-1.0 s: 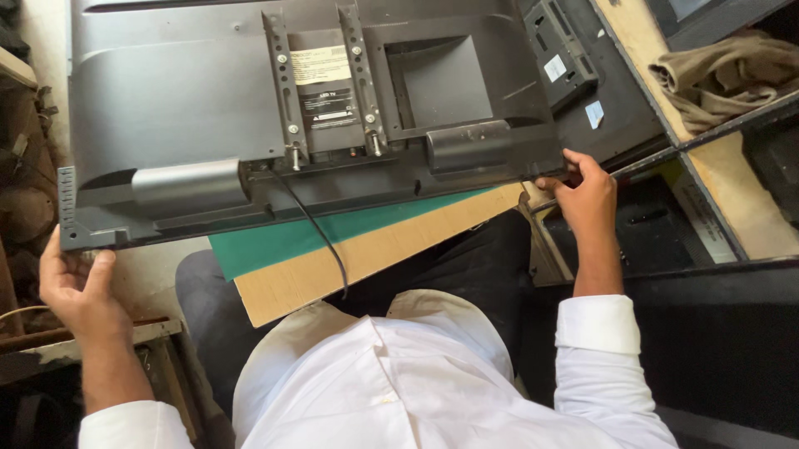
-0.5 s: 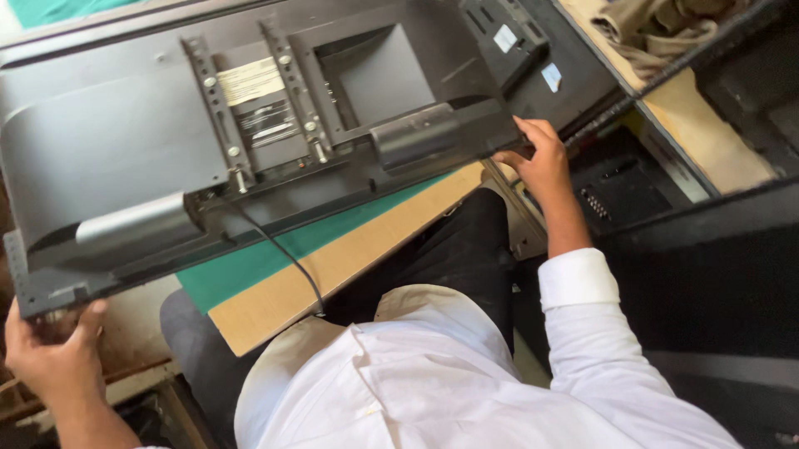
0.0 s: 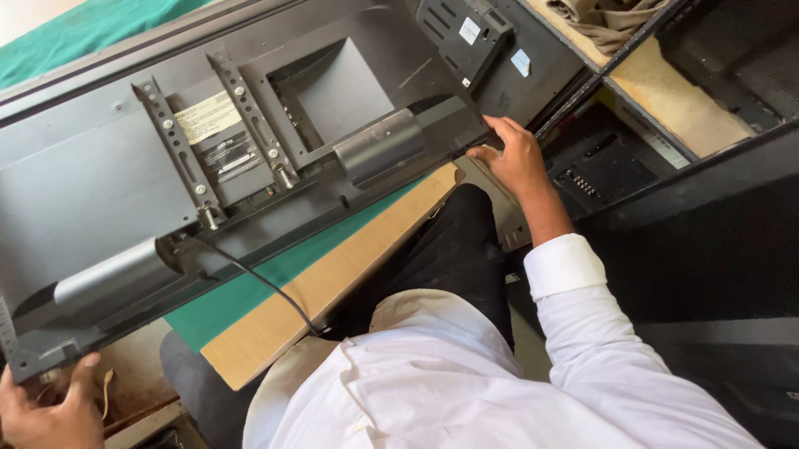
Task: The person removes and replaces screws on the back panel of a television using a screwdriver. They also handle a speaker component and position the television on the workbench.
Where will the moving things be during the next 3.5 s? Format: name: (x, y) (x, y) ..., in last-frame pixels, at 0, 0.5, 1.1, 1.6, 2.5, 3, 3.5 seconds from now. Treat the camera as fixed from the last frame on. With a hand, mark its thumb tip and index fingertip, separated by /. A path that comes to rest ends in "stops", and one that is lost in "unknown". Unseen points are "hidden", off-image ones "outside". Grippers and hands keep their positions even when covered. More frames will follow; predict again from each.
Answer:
black flat-screen television: (210, 122) (205, 109) (167, 117) (207, 136) (140, 142) (124, 141) (120, 123)
left hand: (96, 362)/(51, 360) (102, 347)/(38, 355) (24, 378)/outside (24, 332)/(0, 331) (17, 331)/outside (19, 313)/outside (300, 200)/(239, 169)
right hand: (462, 156)/(483, 114) (465, 149)/(487, 111) (467, 157)/(486, 116) (350, 87)/(334, 39) (309, 86)/(314, 46) (301, 79)/(307, 36) (302, 86)/(307, 45)

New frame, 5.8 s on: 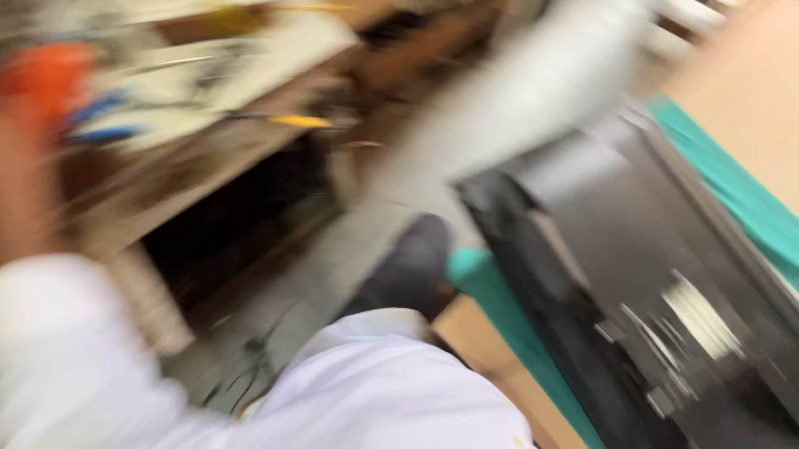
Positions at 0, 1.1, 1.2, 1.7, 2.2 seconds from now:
red-handled screwdriver: (52, 82) outside outside outside outside
left hand: (196, 111)/(173, 106) (575, 377)/(625, 365) (597, 350)/(628, 345) (631, 331)/(652, 323) (632, 334)/(640, 326)
right hand: (717, 335)/(763, 312) outside outside outside outside

